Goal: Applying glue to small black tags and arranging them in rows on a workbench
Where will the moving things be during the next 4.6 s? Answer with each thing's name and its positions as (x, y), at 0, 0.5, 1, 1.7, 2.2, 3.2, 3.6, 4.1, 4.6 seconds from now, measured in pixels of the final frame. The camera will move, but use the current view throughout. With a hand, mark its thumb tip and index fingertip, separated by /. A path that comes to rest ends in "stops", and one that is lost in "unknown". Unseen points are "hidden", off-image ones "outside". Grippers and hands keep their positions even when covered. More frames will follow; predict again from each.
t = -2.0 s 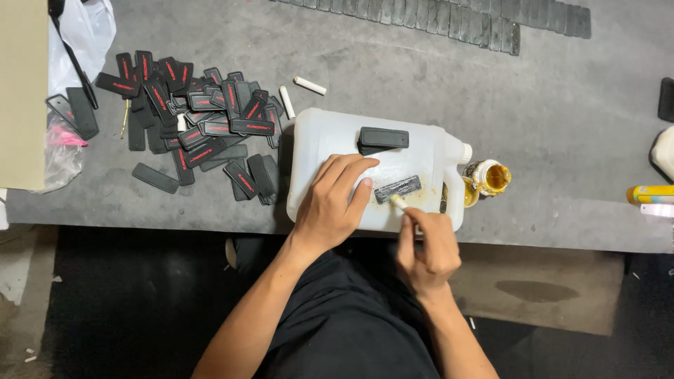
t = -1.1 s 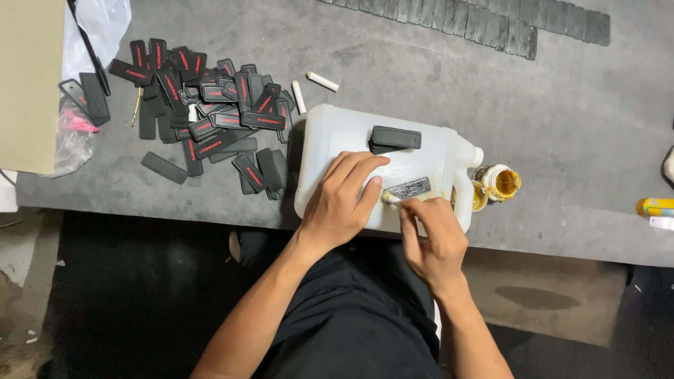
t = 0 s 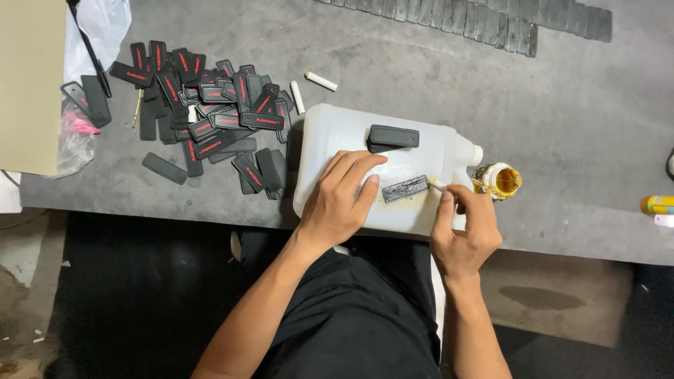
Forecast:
white glue applicator stick: (440, 187) (428, 187) (408, 207) (474, 223) (491, 202) (487, 193) stops
black rectangular tag: (404, 188) (404, 188) (404, 188) (404, 188) (404, 188) (408, 194) (412, 199) (560, 85) (556, 52)
left hand: (374, 173)/(386, 158) (376, 173)/(387, 158) (379, 172)/(390, 157) (383, 173)/(390, 159) (382, 172)/(391, 158) (396, 202)/(411, 179) (402, 208)/(411, 177) (398, 191)/(402, 169) (387, 181)/(388, 166)
right hand: (453, 190)/(448, 188) (437, 194)/(432, 189) (410, 215)/(406, 212) (471, 234)/(475, 237) (483, 211)/(493, 209) (425, 187)/(424, 185) (426, 197)/(429, 197) (560, 101)/(556, 99) (540, 59)/(553, 64)

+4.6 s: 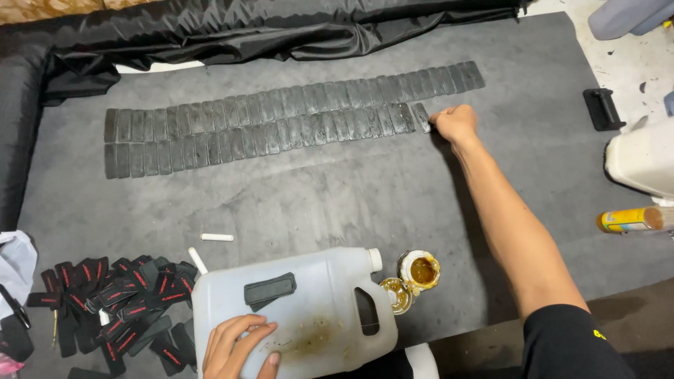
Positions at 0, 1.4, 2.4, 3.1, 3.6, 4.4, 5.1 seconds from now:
white glue applicator stick: (408, 288) (408, 288) (408, 288) (412, 301) (446, 308) (428, 306) (427, 294)
black rectangular tag: (433, 120) (418, 115) stops
black rectangular tag: (270, 287) (270, 287) (268, 294) (269, 317) (290, 339) stops
left hand: (273, 346)/(273, 326) (270, 352)/(273, 334) (236, 331)/(236, 308) (260, 348)/(251, 326) (280, 366)/(269, 344) stops
right hand: (432, 121)/(442, 124) (431, 113)/(424, 115) (477, 242)/(487, 227) (411, 297)/(418, 295) (452, 305)/(454, 299) (446, 303)/(424, 302) (437, 287)/(436, 280)

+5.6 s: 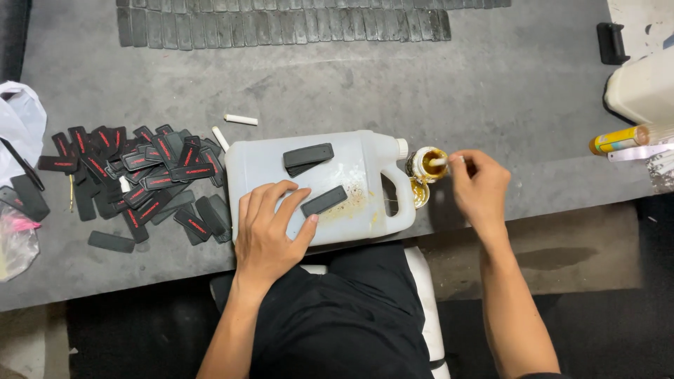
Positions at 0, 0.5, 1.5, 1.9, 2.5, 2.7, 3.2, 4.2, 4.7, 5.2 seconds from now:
white glue applicator stick: (442, 161) (455, 186) (328, 197) (303, 214) (317, 214) (309, 217) (298, 207) (340, 192) (339, 198) (331, 192)
left hand: (314, 213)/(309, 192) (311, 214)/(307, 196) (275, 204)/(285, 186) (266, 201)/(280, 184) (266, 202)/(279, 185) (271, 202)/(280, 185) (266, 201)/(279, 185) (273, 201)/(282, 184) stops
right hand: (454, 159)/(451, 158) (463, 183)/(459, 179) (332, 197)/(330, 193) (306, 217)/(305, 213) (323, 216)/(319, 212) (318, 223)/(311, 221) (307, 210)/(303, 206) (351, 195)/(349, 193) (354, 202)/(347, 202) (346, 195)/(341, 194)

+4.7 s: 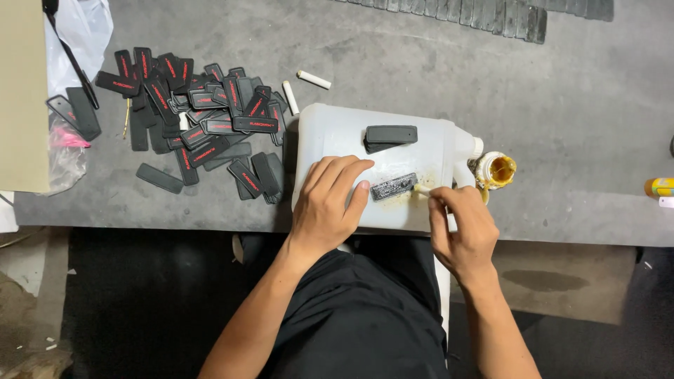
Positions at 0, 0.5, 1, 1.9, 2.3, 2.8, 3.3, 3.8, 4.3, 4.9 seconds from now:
white glue applicator stick: (425, 191) (421, 183) (413, 196) (401, 185) (384, 198) (513, 190) (489, 196) (486, 191) (483, 187) (483, 187)
black rectangular tag: (395, 186) (395, 186) (395, 186) (395, 186) (395, 186) (395, 186) (395, 186) (395, 186) (399, 191) (421, 183)
left hand: (363, 179)/(372, 164) (365, 180)/(374, 164) (364, 182)/(373, 164) (364, 181)/(373, 165) (365, 181)/(374, 165) (367, 182)/(374, 165) (372, 180)/(379, 164) (386, 195)/(385, 176) (387, 202)/(386, 185) (391, 200)/(389, 175)
right hand: (435, 197)/(429, 196) (430, 189)/(425, 186) (419, 201)/(417, 196) (408, 192)/(402, 187) (389, 206)/(385, 201) (515, 201)/(522, 200) (486, 202)/(496, 200) (457, 205)/(458, 191) (431, 188)/(424, 179) (453, 179)/(454, 183)

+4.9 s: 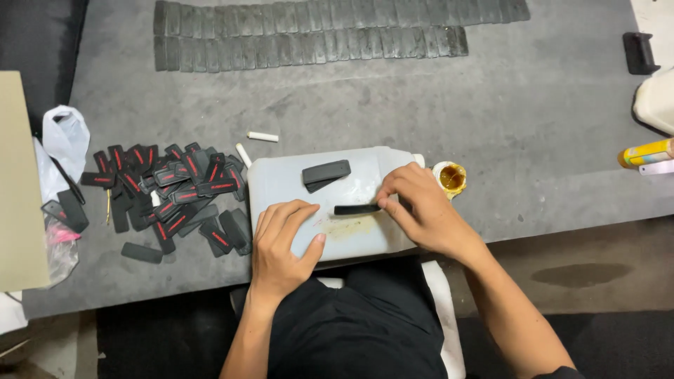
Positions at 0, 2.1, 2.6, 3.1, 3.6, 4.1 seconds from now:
black rectangular tag: (358, 208) (472, 44) (473, 41) stops
black rectangular tag: (325, 171) (325, 171) (325, 171) (325, 171) (327, 169) (342, 200)
right hand: (381, 200)/(384, 202) (483, 44)/(473, 40) (483, 49)/(481, 40) (498, 109)/(496, 98) (449, 219)/(461, 208) (444, 205)/(457, 200)

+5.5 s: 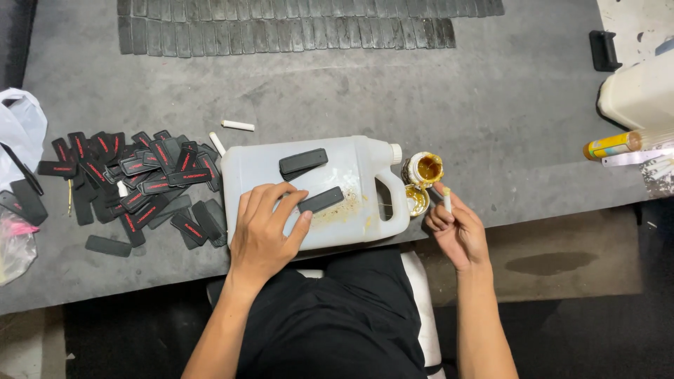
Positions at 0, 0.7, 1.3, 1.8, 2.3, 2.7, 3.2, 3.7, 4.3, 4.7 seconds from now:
white glue applicator stick: (447, 202) (433, 166) (448, 189) (449, 188) (325, 201) (313, 199) (302, 207) (316, 206) (306, 212) (298, 216)
black rectangular tag: (320, 200) (322, 200) (321, 199) (319, 201) (311, 202) (305, 204) (307, 199) stops
left hand: (309, 210)/(306, 194) (310, 209)/(307, 192) (308, 210)/(304, 195) (303, 212)/(301, 200) (276, 201)/(289, 190) (265, 199)/(281, 188) (259, 198)/(276, 186) (264, 198)/(280, 188) (275, 203)/(287, 197) (274, 203)/(288, 198)
right hand: (450, 208)/(438, 182) (431, 168)/(433, 161) (456, 184)/(455, 183) (459, 189)/(462, 182) (329, 202)/(327, 194) (315, 202)/(313, 197) (308, 208)/(307, 204) (324, 208)/(320, 202) (317, 213)/(312, 209) (309, 220)/(301, 216)

